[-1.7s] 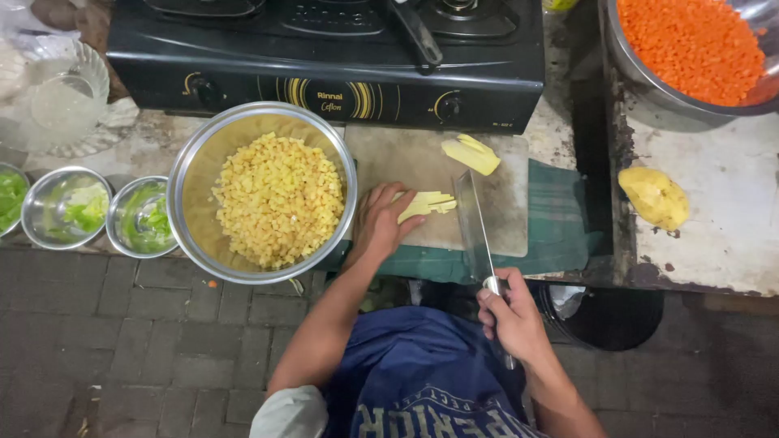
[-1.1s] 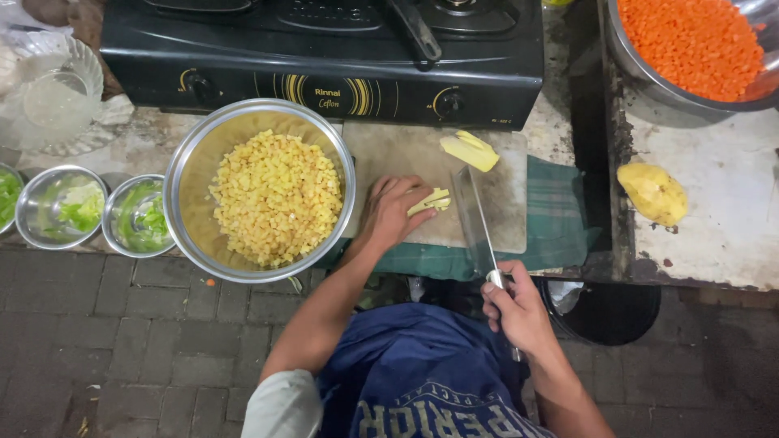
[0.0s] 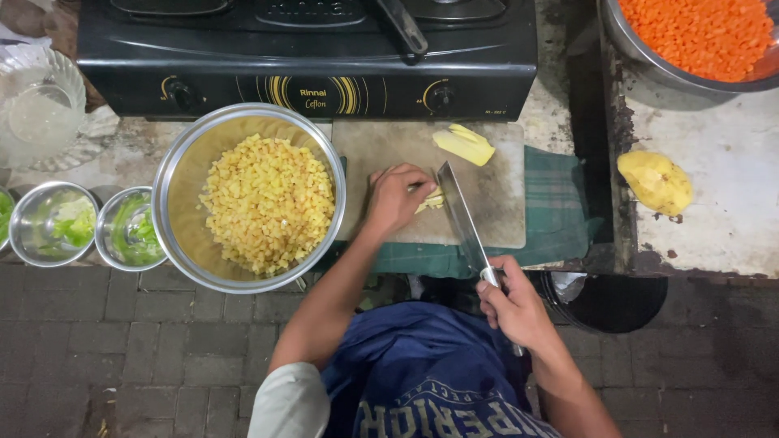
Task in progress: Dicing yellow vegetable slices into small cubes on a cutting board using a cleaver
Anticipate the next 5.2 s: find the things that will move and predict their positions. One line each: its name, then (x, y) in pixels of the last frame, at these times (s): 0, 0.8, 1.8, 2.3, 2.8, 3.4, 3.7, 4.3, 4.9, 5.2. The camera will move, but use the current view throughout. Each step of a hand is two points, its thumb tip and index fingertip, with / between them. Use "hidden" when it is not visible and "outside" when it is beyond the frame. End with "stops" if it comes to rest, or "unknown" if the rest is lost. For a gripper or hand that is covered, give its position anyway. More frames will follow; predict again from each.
steel cleaver with black handle: (466, 235) (464, 216) (451, 189) (443, 185) (441, 183) (442, 188) (440, 189) (437, 189) (431, 176) (433, 189)
bunch of yellow potato strips: (421, 197) (412, 196) (414, 198) (415, 200) (409, 200) (409, 205) (409, 205) (410, 212) stops
left hand: (433, 186)/(432, 185) (437, 205)/(433, 198) (438, 206)/(437, 199) (434, 207)/(430, 205) (432, 204)/(430, 206) (435, 215)/(432, 212) (434, 210)/(432, 212) (424, 217)/(422, 210) (428, 219)/(427, 214) (420, 225)/(419, 215)
right hand: (482, 285)/(479, 272) (482, 268)/(478, 254) (470, 225)/(469, 233) (459, 225)/(470, 220) (453, 228)/(466, 226) (456, 228)/(469, 229) (453, 231)/(466, 230) (450, 229)/(464, 230) (442, 220)/(454, 218) (446, 229)/(459, 230)

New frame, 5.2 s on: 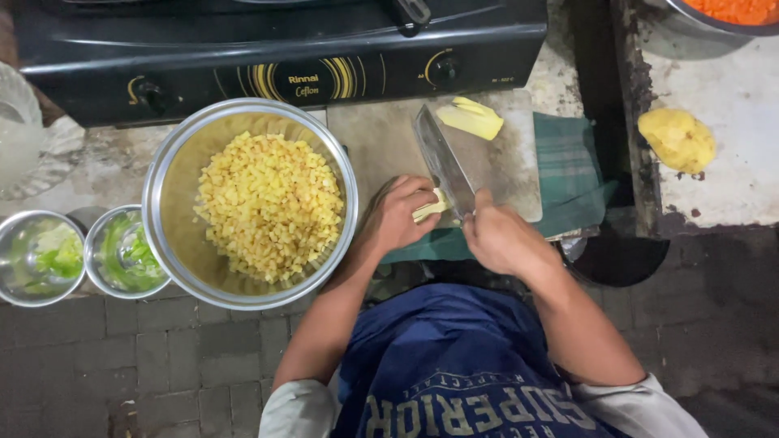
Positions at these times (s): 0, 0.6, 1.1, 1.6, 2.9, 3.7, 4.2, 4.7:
steel cleaver with black handle: (450, 175) (442, 166) (443, 180) (441, 170) (433, 177) (429, 178) (423, 163) (423, 175)
bunch of yellow potato strips: (425, 207) (426, 209) (423, 209) (422, 209) (412, 209) (409, 211) (405, 212) (402, 208)
left hand: (438, 214)/(436, 204) (439, 217)/(439, 206) (441, 216)/(438, 206) (432, 218)/(430, 205) (423, 219)/(417, 207) (419, 220)/(416, 208) (419, 225)/(412, 208) (408, 219)/(401, 205)
right hand: (470, 218)/(481, 215) (461, 209)/(472, 204) (456, 224)/(470, 220) (458, 215)/(472, 209) (445, 225)/(460, 222) (440, 229)/(455, 225) (437, 209)/(453, 206) (432, 227)/(447, 227)

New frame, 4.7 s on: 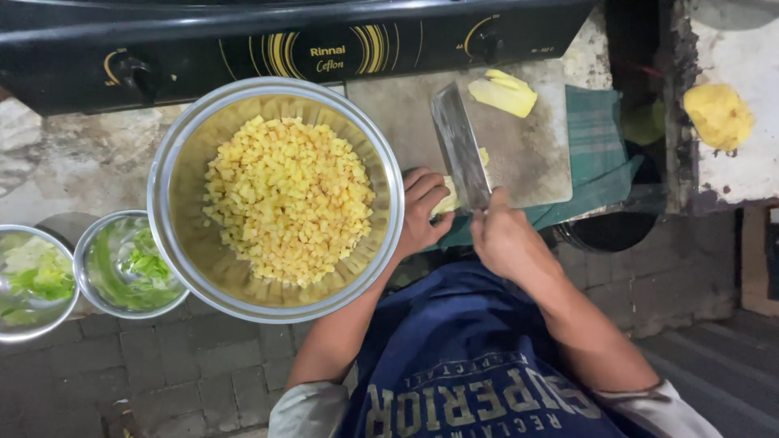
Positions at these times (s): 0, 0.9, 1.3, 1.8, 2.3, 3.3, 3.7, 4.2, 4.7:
steel cleaver with black handle: (464, 161) (462, 162) (454, 150) (458, 166) (452, 151) (448, 148) (451, 164) (444, 148) (448, 164)
right hand: (478, 218)/(490, 216) (484, 218)/(494, 208) (469, 204)/(483, 196) (477, 221)/(487, 217) (477, 199)/(488, 187) (469, 198)/(483, 190) (470, 218)/(482, 213) (465, 199)/(477, 190) (467, 219)/(480, 209)

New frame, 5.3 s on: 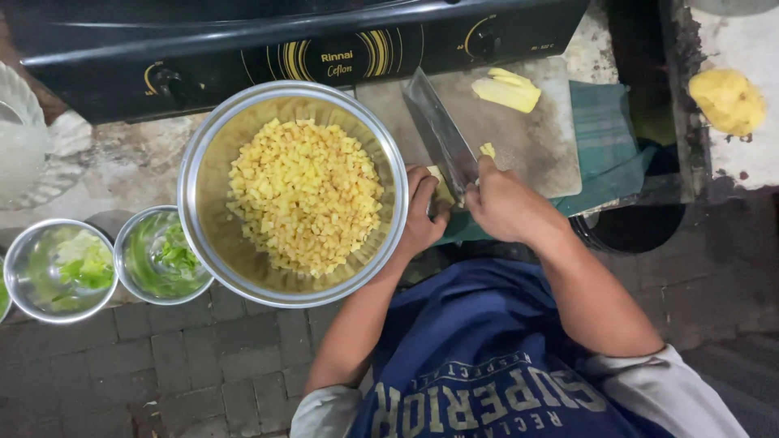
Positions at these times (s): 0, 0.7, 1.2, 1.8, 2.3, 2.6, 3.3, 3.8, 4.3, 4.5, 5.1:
steel cleaver with black handle: (447, 146) (442, 152) (444, 162) (436, 145) (440, 163) (433, 158) (476, 160) (471, 180) (582, 206) (608, 171) (521, 185)
bunch of yellow potato strips: (443, 187) (476, 168) (476, 168) (485, 160) (480, 170) (478, 171) (495, 168) (512, 166) (500, 182) (503, 183) (504, 175)
left hand: (445, 199)/(438, 188) (442, 200)/(438, 186) (439, 207)/(437, 190) (441, 209)/(439, 194) (442, 203)/(440, 196) (442, 196)/(441, 193) (454, 195)/(451, 187) (556, 233)/(556, 175) (515, 216)/(508, 157) (508, 225)/(478, 153) (519, 188)/(473, 131)
right hand: (471, 195)/(483, 182) (461, 203)/(473, 197) (466, 210)/(479, 207) (459, 191)/(470, 181) (463, 212)/(476, 204) (457, 205)/(468, 200) (528, 209)/(534, 189) (526, 227)/(541, 220) (624, 248)/(637, 245) (645, 229)/(653, 207) (549, 226)/(540, 204)

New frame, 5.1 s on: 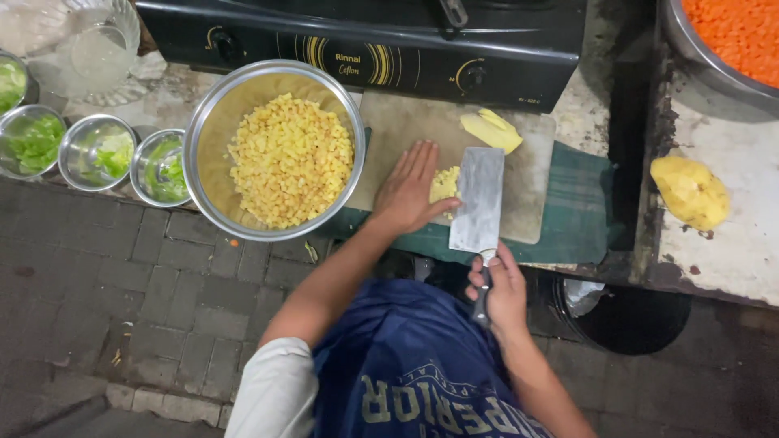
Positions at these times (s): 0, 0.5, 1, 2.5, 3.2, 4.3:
steel cleaver with black handle: (476, 214) (446, 193) (434, 195) (569, 174) (557, 174) (503, 214)
bunch of yellow potato strips: (444, 186) (436, 175) (419, 177) hidden hidden hidden
stack of yellow potato slices: (492, 130) (492, 130) (492, 130) (492, 130) (497, 133) (463, 194)
left hand: (462, 208)/(436, 147) (460, 178)/(435, 141) (440, 174)/(424, 146) (395, 123)/(387, 111) (506, 150)/(512, 125) (462, 193)/(458, 186)
right hand: (490, 261)/(490, 238) (444, 238)/(452, 218) (427, 245)/(431, 222) (548, 234)/(570, 209) (545, 235)/(560, 209) (509, 277)/(513, 242)

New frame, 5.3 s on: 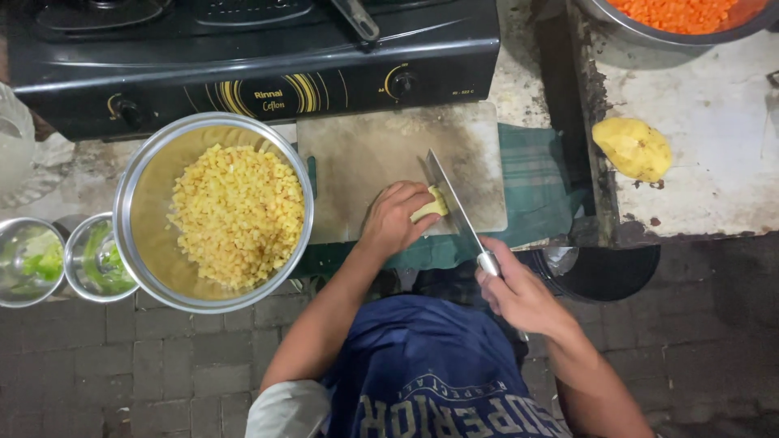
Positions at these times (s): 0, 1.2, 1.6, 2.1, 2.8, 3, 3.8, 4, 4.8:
steel cleaver with black handle: (461, 214) (440, 200) (441, 196) (428, 172) (433, 180) (429, 176) (430, 185) (424, 181) (421, 181)
stack of yellow potato slices: (425, 204) (422, 203) (421, 199) (418, 206) (416, 205) (417, 209) (413, 213) stops
right hand: (485, 276)/(474, 245) (470, 257)/(464, 227) (465, 252)/(471, 245) (456, 219)/(464, 213) (455, 230)/(466, 227) (450, 225)/(461, 219) (452, 236)/(461, 232) (447, 234)/(456, 228) (440, 234)/(451, 229)

